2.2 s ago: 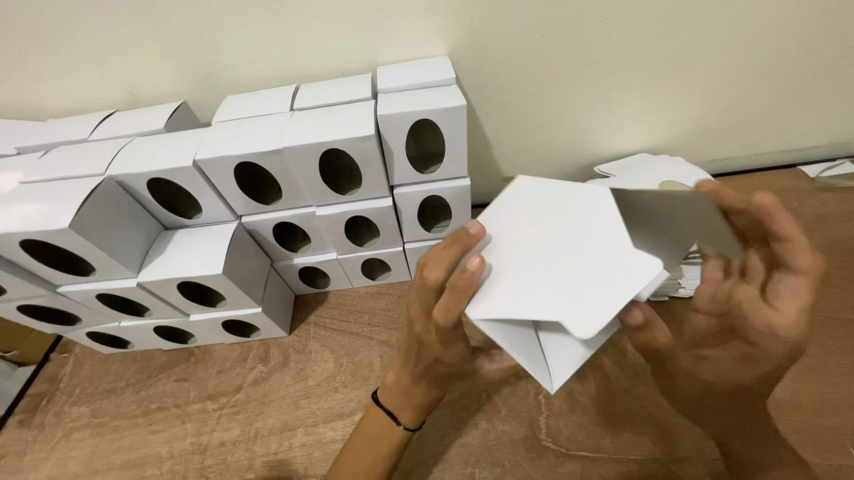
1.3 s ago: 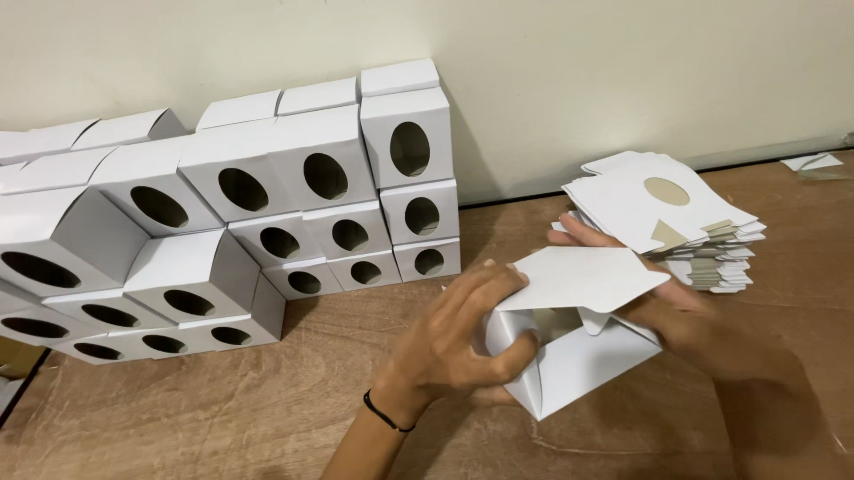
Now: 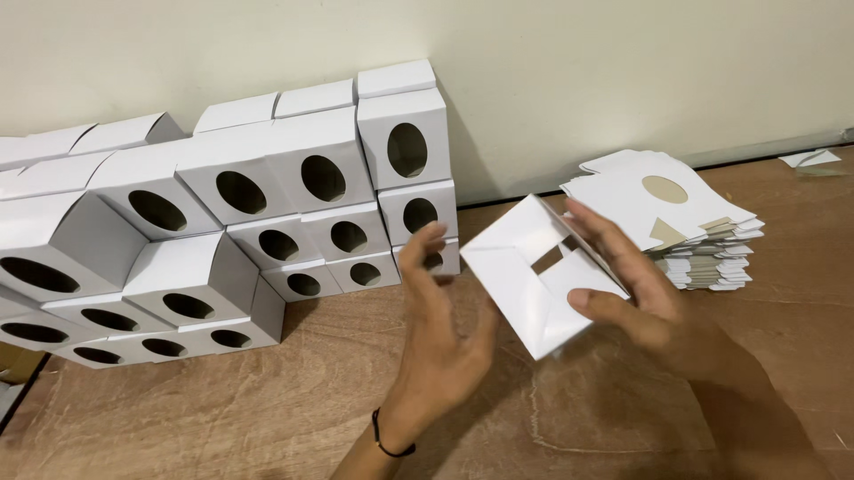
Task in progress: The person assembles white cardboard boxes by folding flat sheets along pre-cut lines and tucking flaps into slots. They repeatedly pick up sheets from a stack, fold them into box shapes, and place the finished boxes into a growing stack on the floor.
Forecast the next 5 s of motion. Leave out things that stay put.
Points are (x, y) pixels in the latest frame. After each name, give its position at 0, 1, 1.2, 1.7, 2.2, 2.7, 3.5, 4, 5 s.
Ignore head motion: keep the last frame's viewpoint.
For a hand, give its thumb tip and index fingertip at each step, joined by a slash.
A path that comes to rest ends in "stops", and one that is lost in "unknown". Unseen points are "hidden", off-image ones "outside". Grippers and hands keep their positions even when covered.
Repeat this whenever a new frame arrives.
white cardboard box with oval window: (540, 276) (517, 282) (520, 284) (538, 298) (537, 292) (538, 256) (496, 267) (512, 257) (524, 245)
left hand: (507, 301)/(442, 237) (492, 286)/(477, 252) (501, 292)/(487, 255) (505, 300)/(493, 253) (530, 321)/(498, 239) (523, 328)/(488, 241) (539, 324)/(459, 231) (537, 311)/(462, 240) (519, 315)/(498, 257)
right hand: (576, 301)/(569, 212) (548, 299)/(554, 277) (534, 308)/(533, 284) (553, 321)/(532, 241) (549, 337)/(532, 251) (564, 337)/(601, 186) (524, 359)/(549, 265) (516, 309)/(534, 264) (529, 321)/(530, 324)

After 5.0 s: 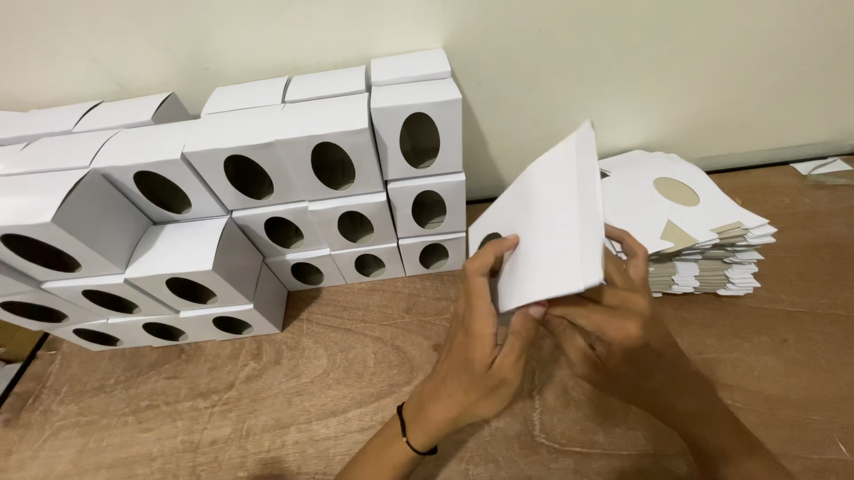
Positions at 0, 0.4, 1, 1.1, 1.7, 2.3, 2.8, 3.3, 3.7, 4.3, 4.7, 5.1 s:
white cardboard box with oval window: (540, 240) (517, 247) (530, 294) (533, 300) (556, 310) (544, 319) (568, 333) (545, 317) (541, 291) (563, 318) (516, 299) (522, 271)
left hand: (535, 310)/(514, 251) (474, 288)/(469, 236) (501, 278)/(514, 242) (506, 285)/(519, 254) (515, 309)/(552, 268) (466, 259)/(512, 260) (531, 310)/(553, 265) (504, 284)/(509, 277) (546, 309)/(539, 306) (514, 311)/(534, 273) (461, 248)/(477, 259) (518, 274)/(504, 231)
right hand: (541, 317)/(542, 320) (533, 329)/(543, 314) (569, 301)/(546, 261) (568, 281)/(561, 273) (588, 290)/(569, 251) (588, 374)/(569, 235) (606, 386)/(586, 277) (608, 348)/(570, 231) (553, 308)/(553, 304) (583, 281)/(581, 284) (545, 380)/(522, 316) (545, 304)/(531, 246)

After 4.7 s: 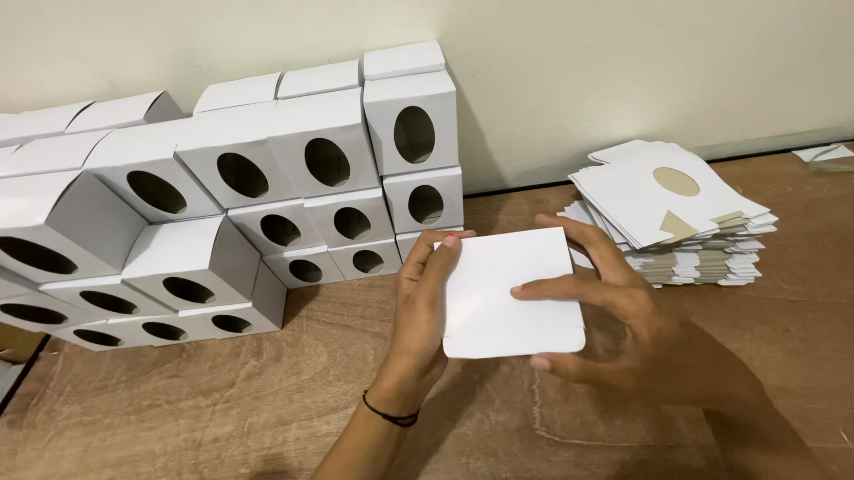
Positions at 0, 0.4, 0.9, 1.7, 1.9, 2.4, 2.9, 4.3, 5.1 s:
white cardboard box with oval window: (511, 293) (518, 265) (503, 280) (505, 277) (507, 278) (506, 279) (503, 279) (513, 284) (523, 285)
left hand: (455, 244)/(472, 254) (514, 268)/(499, 225) (474, 292)/(494, 266) (493, 304)/(478, 258) (495, 305)/(486, 260) (490, 303)/(497, 284) (486, 302)/(483, 290) (491, 304)/(486, 295) (489, 314)/(496, 276)
right hand: (541, 374)/(516, 311) (542, 298)/(527, 240) (510, 316)/(497, 281) (516, 296)/(512, 286) (521, 285)/(517, 277) (517, 295)/(510, 294) (530, 297)/(529, 293) (541, 322)/(540, 289) (547, 303)/(555, 265)

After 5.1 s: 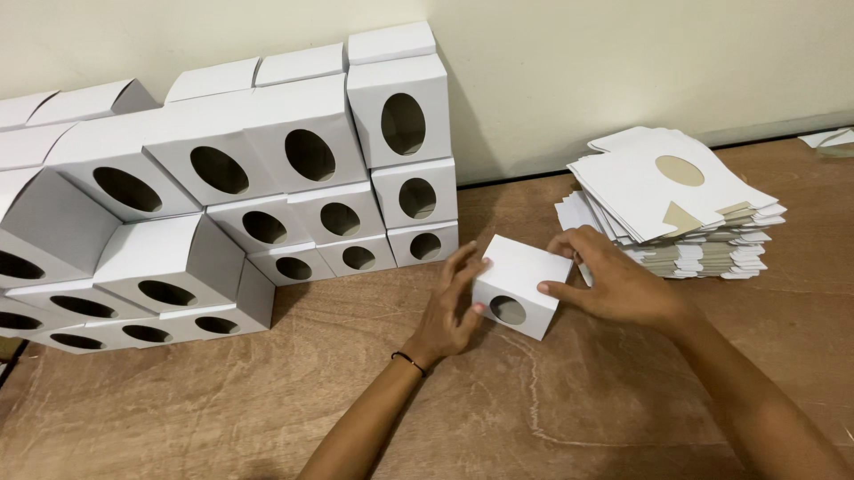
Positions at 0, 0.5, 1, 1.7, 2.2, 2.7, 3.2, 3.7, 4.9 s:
white cardboard box with oval window: (519, 285) (511, 289) (514, 287) (347, 274) (90, 221) (96, 220) (109, 221) stops
left hand: (484, 314)/(491, 274) (488, 309)/(497, 271) (494, 309)/(494, 270) (319, 309)/(293, 290) (104, 282)/(23, 265) (146, 273)/(71, 267) (192, 264)/(117, 266) (181, 267)/(130, 271) (525, 265)/(532, 262)
right hand: (545, 302)/(553, 262) (528, 295)/(503, 265) (534, 310)/(530, 258) (385, 330)/(404, 242) (135, 279)/(153, 206) (148, 288)/(164, 209) (263, 334)/(258, 278) (472, 299)/(455, 262) (631, 237)/(635, 238)

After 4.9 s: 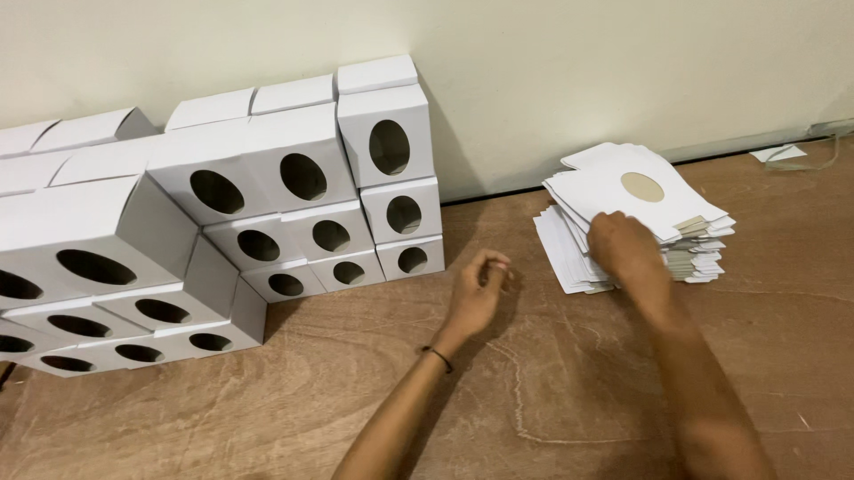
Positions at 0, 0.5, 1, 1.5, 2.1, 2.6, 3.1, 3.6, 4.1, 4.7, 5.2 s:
white cardboard box blank with oval window: (630, 195) (629, 192) (631, 187) (623, 164) (495, 226) (495, 221) (498, 254) (548, 254) (580, 260) (540, 210) (517, 230)
left hand: (502, 273)/(508, 271) (497, 290)/(500, 284) (500, 291)/(505, 288) (505, 270)/(488, 229) (446, 252)/(471, 255) (470, 281)/(478, 219) (509, 377)/(450, 260) (494, 375)/(482, 213) (489, 315)/(470, 201) (453, 281)/(476, 264) (404, 228)/(422, 270)
right hand: (599, 245)/(603, 246) (614, 243)/(611, 247) (628, 204)/(630, 211) (746, 187)/(736, 200) (493, 277)/(533, 219) (474, 312)/(515, 235) (506, 368)/(512, 250) (525, 349)/(559, 289) (546, 327)/(567, 265) (558, 259)/(563, 226) (599, 210)/(574, 246)

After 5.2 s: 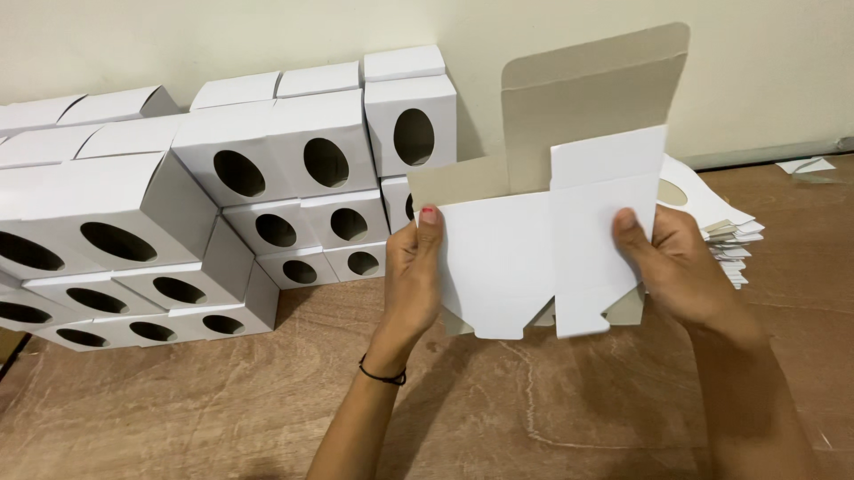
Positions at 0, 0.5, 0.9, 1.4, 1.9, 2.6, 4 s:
white cardboard box blank with oval window: (547, 227) (543, 245) (511, 245) (555, 206) (549, 206) (521, 230) (547, 251)
left hand: (432, 219)/(446, 263) (545, 277)/(455, 193) (493, 236)/(488, 223) (537, 287)/(490, 188) (534, 293)/(487, 232) (467, 234)/(442, 186) (536, 283)/(528, 241)
right hand: (632, 211)/(601, 248) (588, 240)/(570, 180) (549, 328)/(529, 238) (596, 219)/(625, 199) (573, 235)/(600, 192) (555, 256)/(574, 193) (580, 274)/(582, 193)

